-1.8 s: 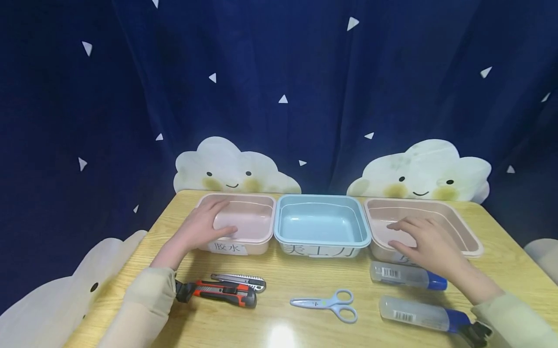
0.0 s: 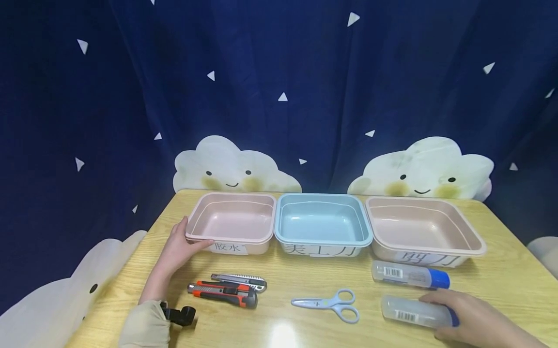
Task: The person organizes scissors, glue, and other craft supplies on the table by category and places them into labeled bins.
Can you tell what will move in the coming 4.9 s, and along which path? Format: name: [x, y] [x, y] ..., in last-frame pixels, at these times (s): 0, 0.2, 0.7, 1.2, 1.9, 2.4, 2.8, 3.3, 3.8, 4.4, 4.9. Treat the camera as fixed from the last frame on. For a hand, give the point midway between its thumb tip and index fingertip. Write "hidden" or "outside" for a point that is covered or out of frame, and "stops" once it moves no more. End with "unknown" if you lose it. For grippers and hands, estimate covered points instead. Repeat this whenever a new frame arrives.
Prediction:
clear glue bottle with blue cap: [426, 315] [425, 312] [402, 296] [359, 265] [322, 242] [291, 228] [274, 222] [258, 218] [244, 218] [236, 220] [237, 225]
right hand: [426, 319] [424, 317] [404, 297] [366, 266] [329, 241] [300, 225] [284, 221] [269, 217] [253, 216] [241, 218] [243, 223]

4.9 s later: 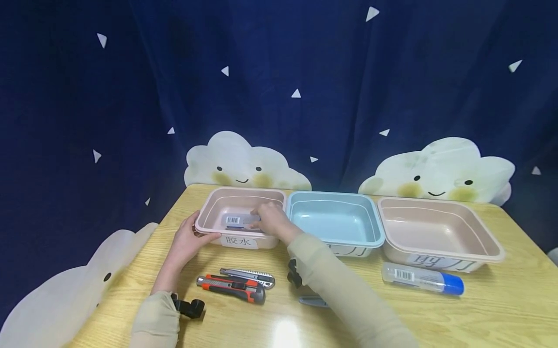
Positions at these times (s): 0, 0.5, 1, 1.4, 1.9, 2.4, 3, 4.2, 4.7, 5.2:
right hand: [252, 219] [254, 220] [254, 222] [254, 222] [255, 217] [272, 223] [302, 236] [385, 265] [423, 278] [428, 281]

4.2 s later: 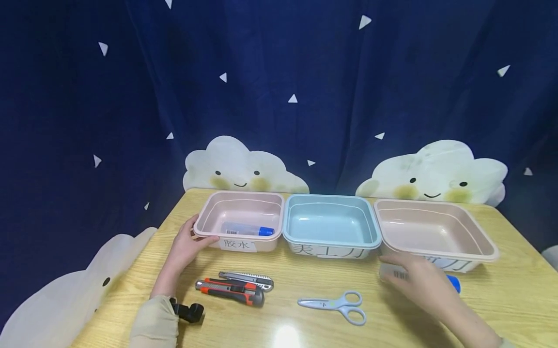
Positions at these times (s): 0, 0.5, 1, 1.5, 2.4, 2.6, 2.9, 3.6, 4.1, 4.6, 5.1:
clear glue bottle with blue cap: [417, 278] [419, 280] [419, 280] [420, 279] [391, 275] [382, 270] [370, 257] [331, 232] [306, 221] [289, 213] [271, 210]
right hand: [382, 265] [419, 278] [425, 281] [421, 279] [396, 271] [388, 267] [377, 257] [338, 231] [313, 221] [296, 213] [278, 210]

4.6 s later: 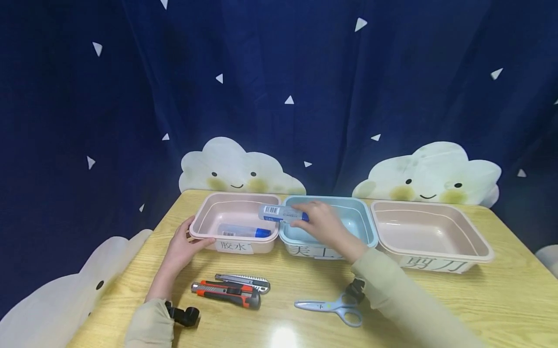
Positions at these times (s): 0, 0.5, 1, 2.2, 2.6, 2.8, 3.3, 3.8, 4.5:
clear glue bottle with blue cap: [286, 215] [268, 211] [257, 214] [250, 224] [249, 227] [246, 226] [252, 220] stops
right hand: [293, 214] [274, 212] [262, 212] [253, 220] [254, 222] [255, 220] [246, 225] [248, 237] [241, 287]

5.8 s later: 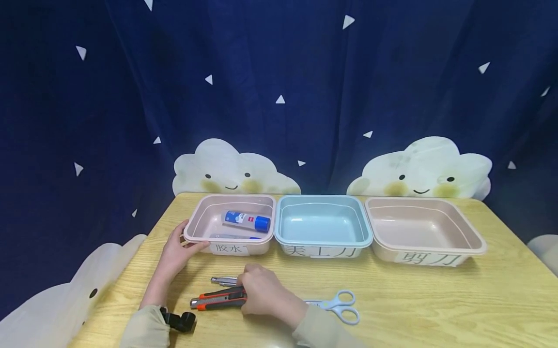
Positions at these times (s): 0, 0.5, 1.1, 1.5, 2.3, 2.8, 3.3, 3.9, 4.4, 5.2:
orange and black utility knife: [226, 298] [236, 291] [255, 270] [270, 249] [311, 222] [316, 221] [320, 224] stops
right hand: [244, 299] [253, 291] [272, 271] [290, 250] [328, 222] [331, 222] [332, 224] [330, 225] [295, 228] [251, 281]

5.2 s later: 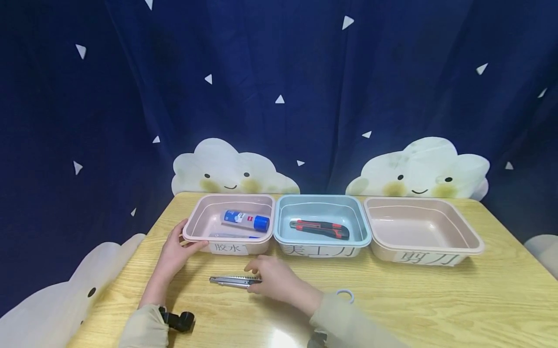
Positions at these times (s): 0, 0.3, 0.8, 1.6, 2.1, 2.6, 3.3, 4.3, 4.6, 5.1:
silver utility knife: [237, 282] [238, 282] [237, 285] [255, 266] [288, 240] [308, 228] [318, 230] [315, 233] stops
right hand: [250, 280] [246, 287] [249, 287] [271, 264] [302, 239] [322, 229] [328, 230] [324, 232] [323, 231] [327, 224]

